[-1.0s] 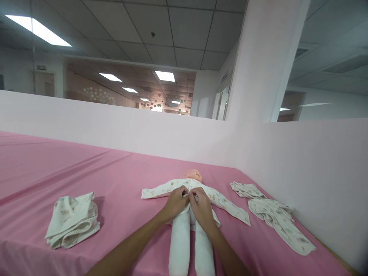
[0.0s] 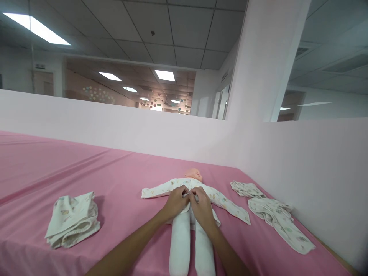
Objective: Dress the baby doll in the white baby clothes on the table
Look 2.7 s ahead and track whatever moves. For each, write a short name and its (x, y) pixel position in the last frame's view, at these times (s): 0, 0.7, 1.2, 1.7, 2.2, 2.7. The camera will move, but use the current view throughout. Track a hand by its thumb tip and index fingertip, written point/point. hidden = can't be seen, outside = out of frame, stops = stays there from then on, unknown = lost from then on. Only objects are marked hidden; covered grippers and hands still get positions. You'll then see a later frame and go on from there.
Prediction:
left hand: (189, 194)/(187, 197) (190, 194)/(187, 198) (190, 194)/(186, 198) (189, 194)/(187, 198) (174, 190)/(173, 196) (179, 185)/(176, 187)
right hand: (192, 191)/(190, 195) (192, 191)/(190, 195) (192, 191)/(190, 195) (193, 191)/(190, 195) (211, 192)/(208, 197) (203, 189)/(200, 192)

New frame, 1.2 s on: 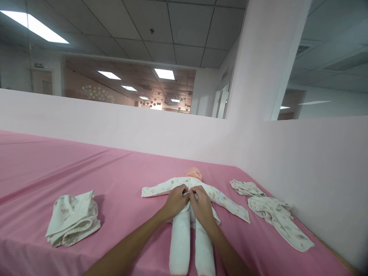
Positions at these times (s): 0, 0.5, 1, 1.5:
left hand: (190, 193)/(186, 196) (189, 193)/(187, 196) (174, 189)/(173, 195) (179, 184)/(176, 186)
right hand: (192, 190)/(190, 193) (192, 190)/(190, 194) (211, 190)/(208, 196) (203, 188)/(200, 191)

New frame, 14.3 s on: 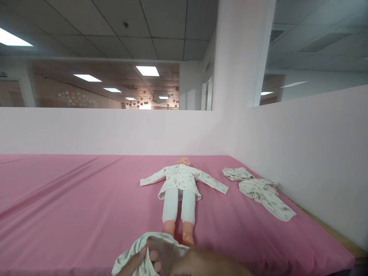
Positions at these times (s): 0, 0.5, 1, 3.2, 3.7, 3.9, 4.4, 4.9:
white patterned baby pants: hidden hidden hidden hidden (185, 219) (189, 193) (185, 208) (189, 217)

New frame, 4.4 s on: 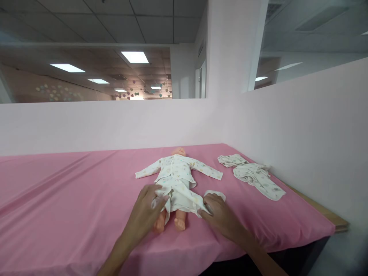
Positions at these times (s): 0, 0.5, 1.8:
white patterned baby pants: (181, 197) (185, 204) (182, 198)
left hand: (165, 193)/(163, 188) (182, 192)/(172, 190) (179, 172)/(175, 177)
right hand: (203, 209)/(208, 213) (203, 213)/(205, 216) (190, 193)/(195, 198)

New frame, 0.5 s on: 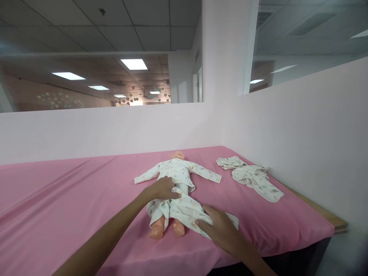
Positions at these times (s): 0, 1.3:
left hand: (180, 196)/(170, 194) (176, 176)/(173, 182)
right hand: (200, 217)/(203, 220) (187, 196)/(192, 202)

